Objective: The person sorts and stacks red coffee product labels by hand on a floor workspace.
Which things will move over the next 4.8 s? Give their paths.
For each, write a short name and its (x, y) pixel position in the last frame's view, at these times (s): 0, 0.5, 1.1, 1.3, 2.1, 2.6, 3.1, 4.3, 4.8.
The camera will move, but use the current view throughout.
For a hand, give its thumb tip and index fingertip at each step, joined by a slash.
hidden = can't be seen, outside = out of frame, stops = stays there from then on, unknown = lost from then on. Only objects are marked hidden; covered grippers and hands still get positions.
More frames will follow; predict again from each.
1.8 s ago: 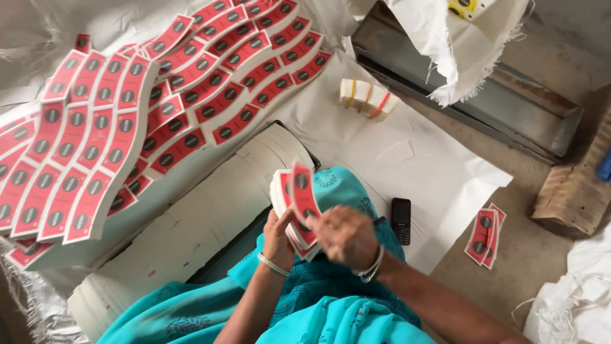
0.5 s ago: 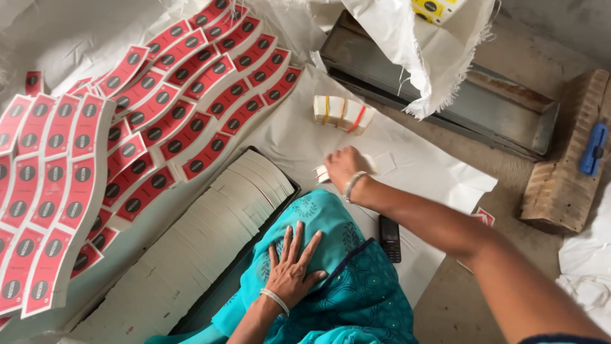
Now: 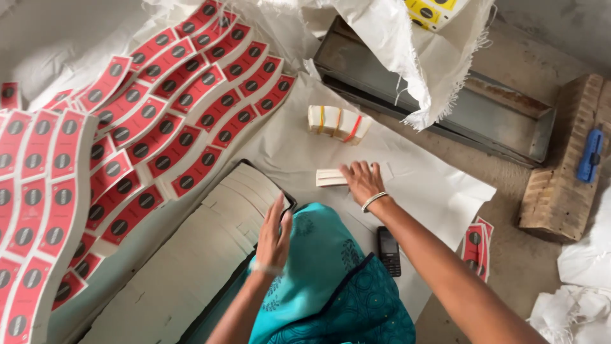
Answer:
thick stack of red labels: (342, 177) (336, 177) (338, 172) (350, 177) (255, 187) (254, 187) hidden hidden hidden
left hand: (289, 216)/(280, 196) (318, 194)/(317, 177) (279, 200)/(279, 180) (272, 206)/(267, 196) (263, 214)/(253, 197) (265, 214)/(247, 191) (266, 215)/(245, 186) (260, 265)/(248, 234) (219, 272)/(208, 253)
right hand: (356, 182)/(342, 165) (354, 183)/(339, 162) (355, 177)/(348, 162) (360, 187)/(363, 173) (267, 205)/(268, 183) (290, 215)/(268, 183) (291, 210)/(266, 180) (281, 227)/(275, 181) (279, 205)/(283, 181)

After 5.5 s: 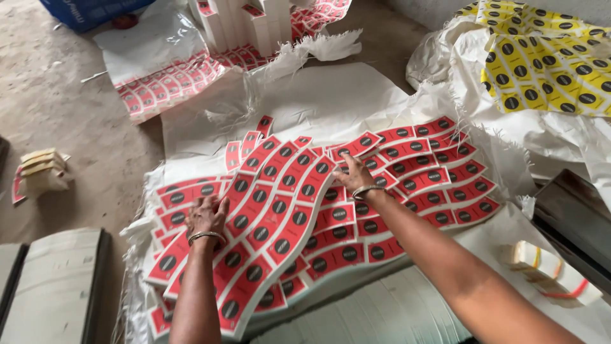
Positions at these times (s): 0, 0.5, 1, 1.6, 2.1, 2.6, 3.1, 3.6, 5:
thin stack of red labels: (316, 179) (316, 179) (324, 184) (331, 187) (328, 206) (523, 284) (496, 302) (540, 322) (539, 315)
left hand: (229, 200)/(215, 195) (268, 200)/(241, 174) (317, 173)/(327, 158) (329, 217)/(304, 180) (330, 245)/(305, 199) (321, 237)/(295, 197) (315, 248)/(287, 194) (330, 251)/(302, 210) (457, 322)/(439, 288)
right hand: (333, 173)/(342, 155) (328, 176)/(338, 164) (335, 179)/(342, 165) (342, 185)/(343, 166) (337, 207)/(336, 200) (515, 292)/(524, 282) (486, 301)/(486, 294) (536, 327)/(530, 316) (524, 316)/(531, 310)

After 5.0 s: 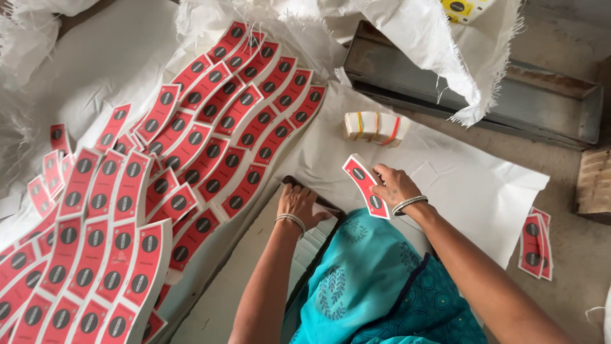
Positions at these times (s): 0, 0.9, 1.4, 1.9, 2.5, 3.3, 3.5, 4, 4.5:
thin stack of red labels: (367, 186) (353, 169) (357, 167) (299, 189) (314, 189) (329, 175) (306, 185) (302, 191) (296, 191)
left hand: (330, 219)/(311, 198) (321, 209)/(315, 207) (323, 210)/(314, 207) (316, 215)/(310, 206) (310, 207)/(301, 203) (301, 200)/(295, 192) (291, 196)/(288, 190) (299, 206)/(286, 186) (301, 216)/(296, 192)
right hand: (373, 186)/(378, 176) (359, 166)/(362, 168) (367, 172)/(371, 167) (312, 194)/(314, 192) (316, 191)/(321, 182) (338, 183)/(341, 176) (315, 193)/(319, 187) (309, 202)/(308, 187) (310, 205)/(307, 194)

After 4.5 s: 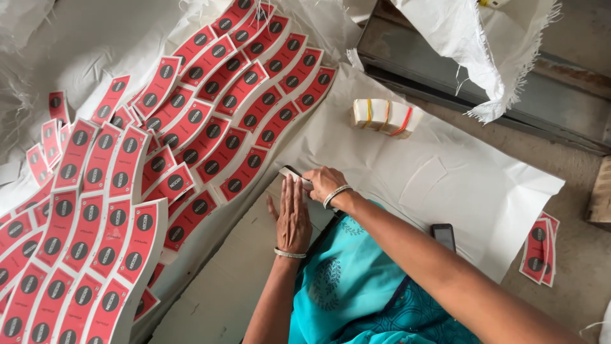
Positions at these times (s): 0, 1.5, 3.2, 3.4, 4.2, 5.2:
rubber-banded bundle of yellow labels: (387, 117) (387, 117) hidden hidden (275, 245) outside
left hand: (302, 204)/(297, 180) (328, 224)/(322, 198) outside outside outside outside
right hand: (312, 193)/(309, 181) (342, 216)/(341, 210) unknown

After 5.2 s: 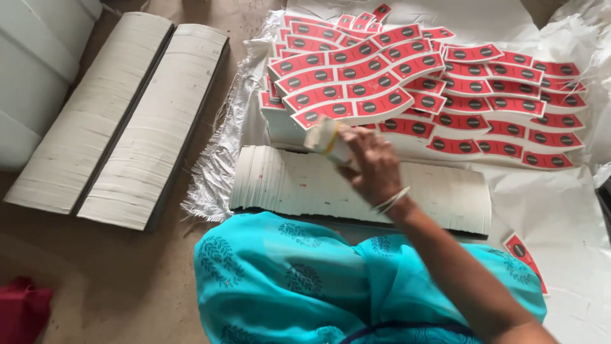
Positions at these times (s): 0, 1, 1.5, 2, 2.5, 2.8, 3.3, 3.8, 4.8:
long metal tray filled with labels: (361, 191) (361, 191) (361, 191) (342, 182) (356, 188) (366, 176) (368, 185) (369, 180) (370, 187)
rubber-banded bundle of yellow labels: (334, 141) (230, 117) (383, 172) (588, 267) stops
left hand: (230, 192)/(230, 195) (213, 191)/(202, 191) (254, 173)/(230, 171) (223, 157)/(222, 175) (219, 161)/(210, 168) (216, 160)/(198, 161) (216, 163)/(211, 173) (214, 163)/(208, 167) (250, 151)/(228, 167)
right hand: (344, 176)/(347, 144) (250, 149)/(242, 121) (385, 198)/(395, 171) (511, 188)/(518, 196) (526, 190)/(508, 208) (551, 196)/(526, 203) (547, 205)/(522, 200) (551, 207)/(527, 201) (512, 188)/(505, 208)

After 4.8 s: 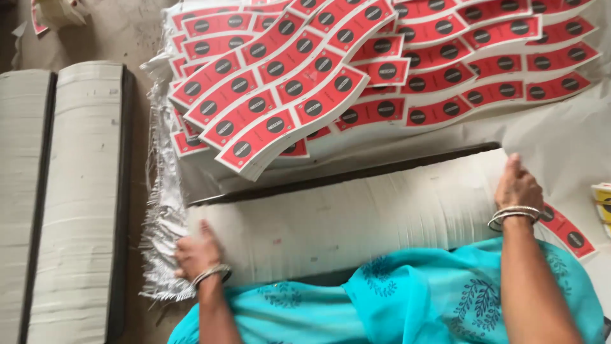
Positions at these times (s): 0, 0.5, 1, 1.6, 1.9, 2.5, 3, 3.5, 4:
long metal tray filled with labels: (348, 218) (351, 231) stops
left hand: (199, 218)/(184, 241) (280, 216)/(262, 191) (309, 228)/(299, 198) (279, 202)/(280, 200) (278, 201)/(281, 200) (288, 205)/(284, 206) (230, 208)/(236, 202) (237, 214)/(240, 208) (199, 220)/(208, 208)
right hand: (517, 154)/(513, 173) (437, 178)/(450, 152) (378, 206)/(387, 174) (311, 204)/(303, 194) (311, 207)/(298, 197) (305, 212)/(292, 202) (280, 225)/(284, 193) (262, 232)/(254, 211) (248, 230)/(242, 214)

